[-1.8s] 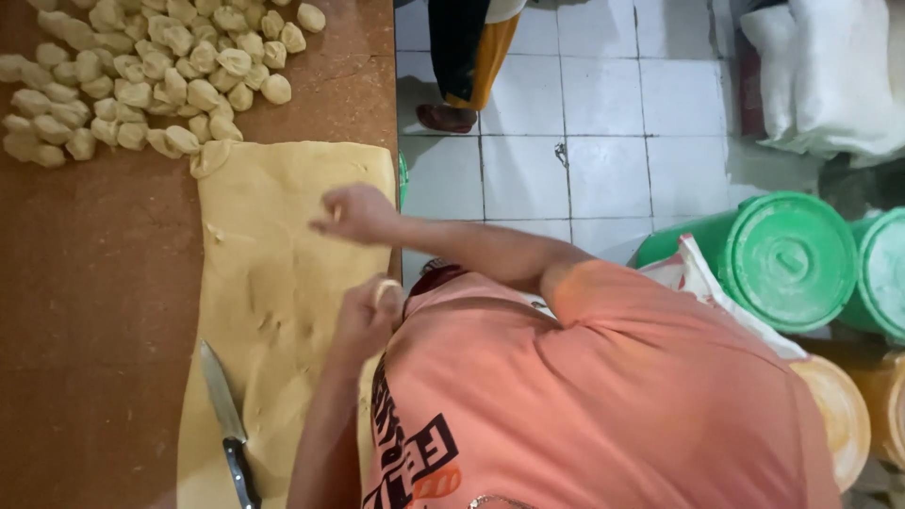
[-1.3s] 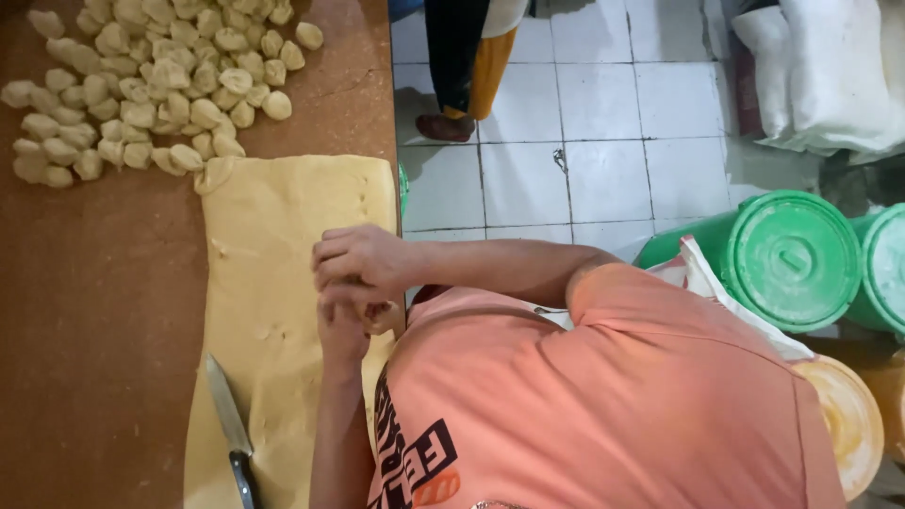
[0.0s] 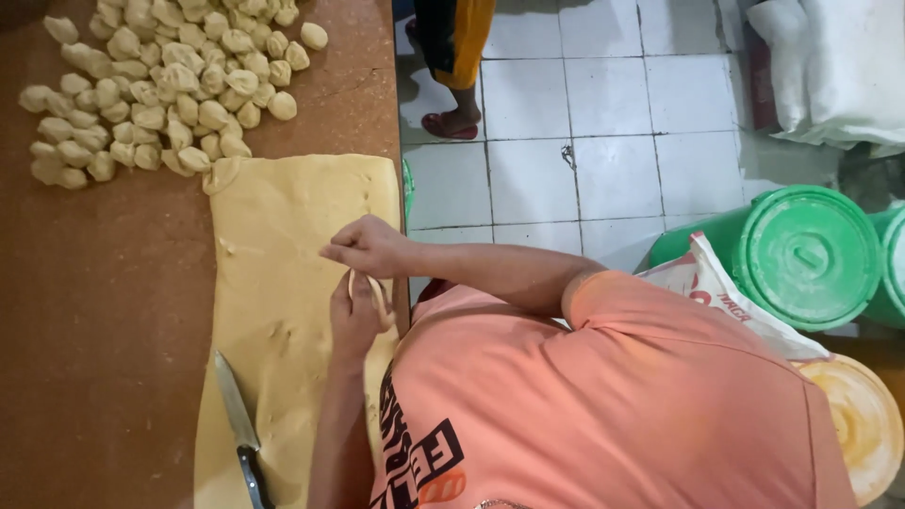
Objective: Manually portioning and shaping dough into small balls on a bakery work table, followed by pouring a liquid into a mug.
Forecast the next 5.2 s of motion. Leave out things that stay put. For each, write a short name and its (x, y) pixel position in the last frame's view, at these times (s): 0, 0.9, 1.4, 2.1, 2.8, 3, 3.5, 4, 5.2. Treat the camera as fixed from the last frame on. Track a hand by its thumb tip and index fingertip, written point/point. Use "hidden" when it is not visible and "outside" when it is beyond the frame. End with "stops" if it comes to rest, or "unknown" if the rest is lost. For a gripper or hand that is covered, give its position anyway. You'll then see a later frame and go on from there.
short piece of dough: (371, 293) (367, 321) (378, 295) (368, 331) (386, 268) (395, 257) (382, 233) (400, 219) (498, 267)
left hand: (356, 273)/(376, 285) (363, 320)/(342, 289) (381, 282)/(372, 270) (377, 316)/(370, 350) (377, 254)/(388, 266) (403, 273)/(384, 258) (389, 225)/(391, 244) (410, 225)/(405, 211) (503, 264)/(502, 285)
right hand: (324, 252)/(357, 258) (326, 309)/(324, 300) (331, 262)/(357, 264) (319, 255)/(350, 250) (367, 242)/(372, 240) (373, 213)/(387, 216) (357, 175)/(384, 183) (363, 129)/(372, 115) (396, 219)/(407, 218)

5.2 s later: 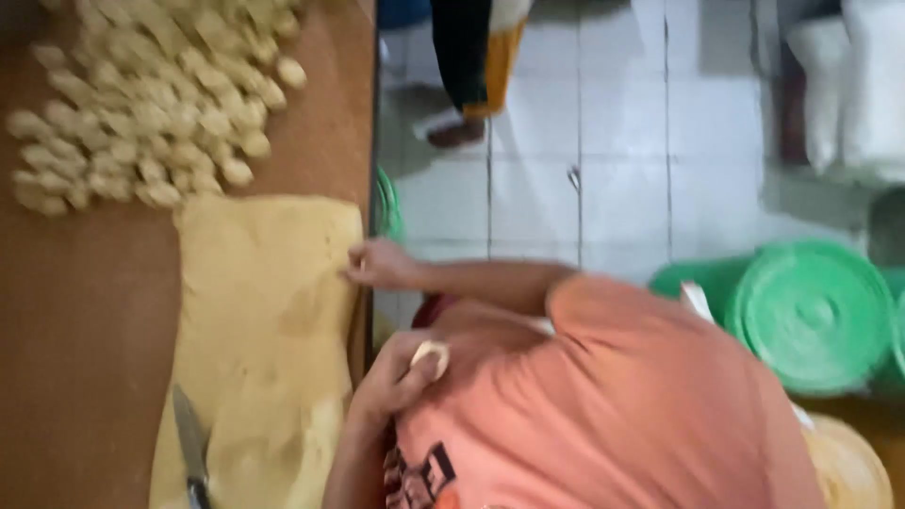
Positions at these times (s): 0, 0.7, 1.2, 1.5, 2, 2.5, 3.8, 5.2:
black-handled kitchen knife: (192, 452) (192, 452) (192, 452) (192, 452) (208, 462) (216, 480) hidden (278, 249)
left hand: (432, 358)/(434, 375) (453, 440)/(453, 443) (425, 464)/(422, 472) (318, 481)/(320, 485) (229, 490)/outside outside (247, 422)/(259, 433) (305, 502)/(309, 508)
right hand: (343, 288)/(358, 284) (400, 311)/(412, 302) (299, 252)/(309, 242) (246, 237)/(235, 223) (184, 213)/(161, 172) (165, 187)/(144, 170) (222, 218)/(187, 213) (233, 258)/(224, 248)

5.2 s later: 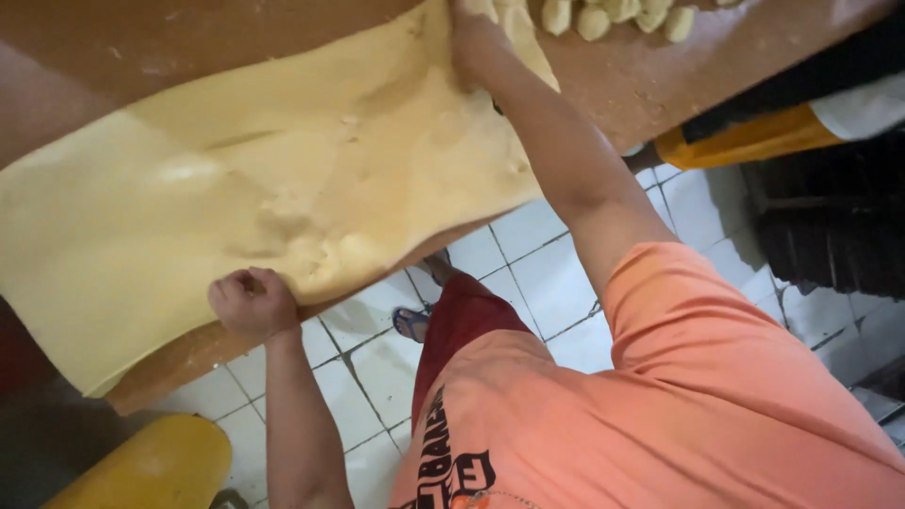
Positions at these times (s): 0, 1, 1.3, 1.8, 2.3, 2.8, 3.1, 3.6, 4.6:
black-handled kitchen knife: (493, 99) (445, 95) (409, 27) (393, 102) (373, 196) (159, 170) (155, 139) stops
dough strip with thick end: hidden (462, 79) (462, 79) (462, 79) (462, 79) (462, 79) (459, 123) (487, 125) (251, 111)
flat dough strip: hidden (495, 84) (495, 84) (495, 84) (495, 84) (495, 84) (495, 84) (495, 84) (480, 73)
left hand: (253, 273)/(250, 282) (246, 289)/(247, 292) (250, 289)/(248, 286) (250, 314)/(248, 305) (409, 274)/(404, 256) (182, 221)/(156, 205) (376, 63)/(367, 37) (450, 108)/(454, 110) (217, 191)/(210, 174)
right hand: (459, 54)/(461, 36) (461, 118)/(446, 52) (431, 67)/outside (544, 343)/(525, 293) (404, 256)/(404, 231) (430, 81)/(414, 34) (412, 66)/(402, 6) (487, 97)/(491, 60) (487, 144)/(515, 120)

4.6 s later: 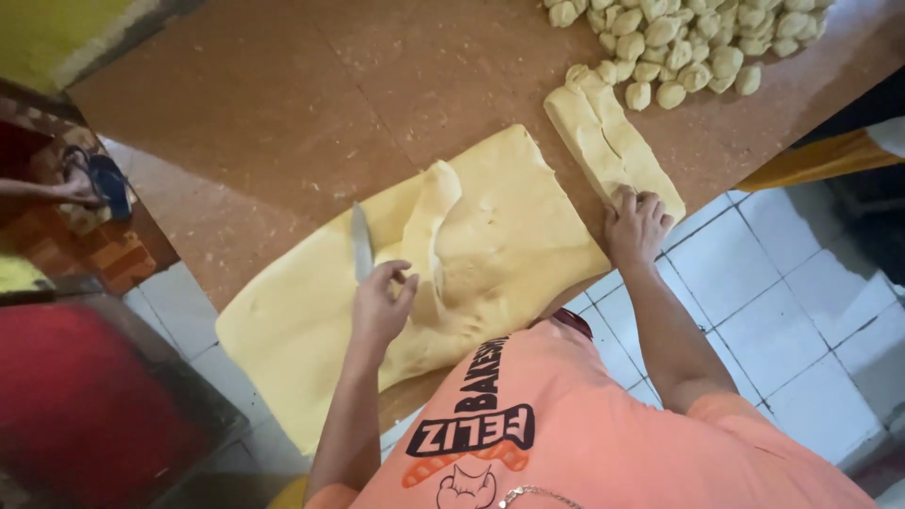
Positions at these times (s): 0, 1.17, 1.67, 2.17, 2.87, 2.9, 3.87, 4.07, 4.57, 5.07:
flat dough strip: (594, 153) (421, 240) (411, 246) stops
long dough strip: (629, 144) (629, 144) (629, 130) (544, 209) (542, 222) (542, 227) (524, 251) (552, 271) (520, 301) (520, 307)
left hand: (415, 279)/(408, 267) (404, 279)/(370, 267) (540, 207)/(525, 168) (458, 252)/(434, 258) (440, 295)/(430, 277) (440, 294)/(432, 277) (698, 197)/(678, 188) (717, 282)/(713, 277) (617, 286)/(613, 312) (592, 346)/(600, 325)
right hand: (604, 207)/(629, 185) (605, 200)/(607, 186) (630, 188)/(637, 171) (646, 205)/(665, 193) (635, 208)/(655, 168) (634, 206)/(655, 164) (760, 244)/(753, 243) (749, 273)/(725, 269) (632, 301)/(618, 296) (584, 251)/(596, 244)

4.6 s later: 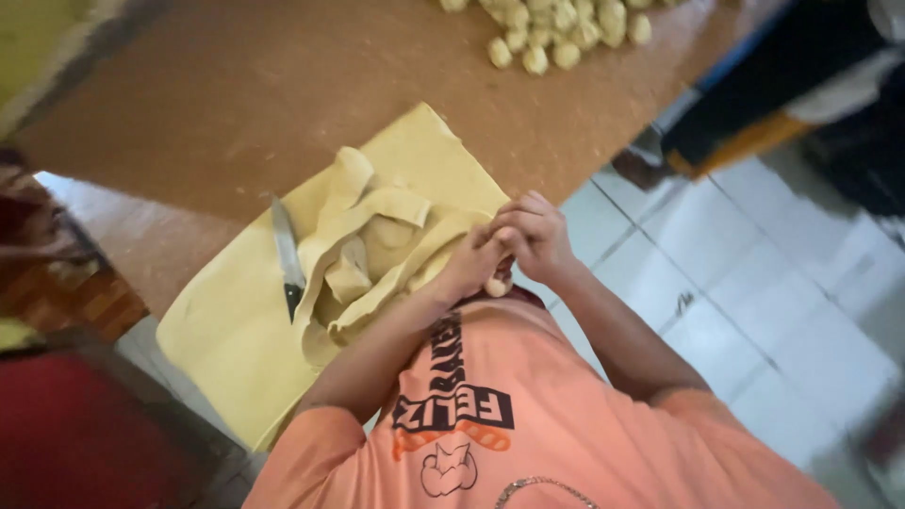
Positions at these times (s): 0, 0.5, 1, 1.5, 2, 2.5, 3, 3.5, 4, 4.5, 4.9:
long dough strip: (424, 254) (428, 263) (433, 247) (448, 241) (450, 242) (402, 273) (453, 294) (464, 254) (455, 267) (458, 264) (423, 284)
left hand: (513, 225)/(518, 253) (495, 285)/(504, 266) (497, 232)/(505, 248) (510, 240)/(510, 224) (545, 293)/(549, 282) (477, 234)/(486, 246) (482, 249)/(485, 218) (529, 239)/(534, 244) (456, 232)/(456, 234) (463, 273)/(471, 238) (442, 239)/(454, 254)
right hand: (500, 223)/(498, 225) (474, 195)/(488, 189) (487, 200)/(493, 223) (516, 215)/(517, 229) (491, 176)/(503, 167) (468, 216)/(478, 231) (499, 239)/(508, 250) (489, 174)/(499, 180) (444, 198)/(460, 209) (455, 190)/(466, 173) (408, 223)/(421, 236)

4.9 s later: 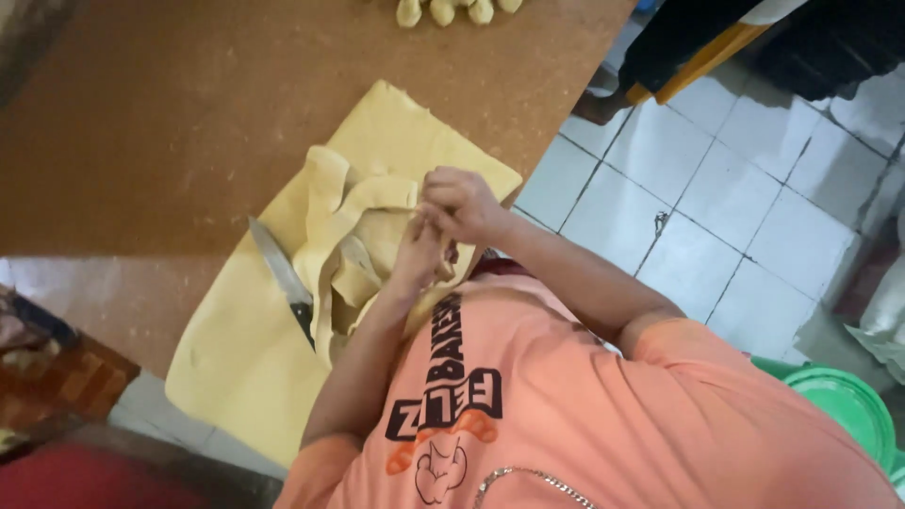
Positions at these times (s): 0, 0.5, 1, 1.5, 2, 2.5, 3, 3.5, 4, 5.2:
long dough strip: (445, 264) (455, 253) (479, 237) (467, 240) (467, 247) (451, 259) (444, 218) (482, 234) (528, 218) (508, 235)
left hand: (444, 217)/(459, 228) (449, 246)/(444, 221) (488, 215)/(487, 227) (431, 227)/(437, 225) (476, 241)/(481, 209) (427, 216)/(438, 236) (442, 253)/(438, 209) (471, 204)/(469, 207) (536, 224)/(540, 217) (506, 225)/(509, 197)
right hand: (417, 206)/(430, 216) (445, 205)/(452, 214) (438, 151)/(461, 163) (444, 189)/(459, 197) (455, 156)/(456, 128) (415, 196)/(434, 207) (429, 253)/(430, 247) (458, 188)/(472, 195) (477, 132)/(493, 116) (508, 208)/(513, 215)

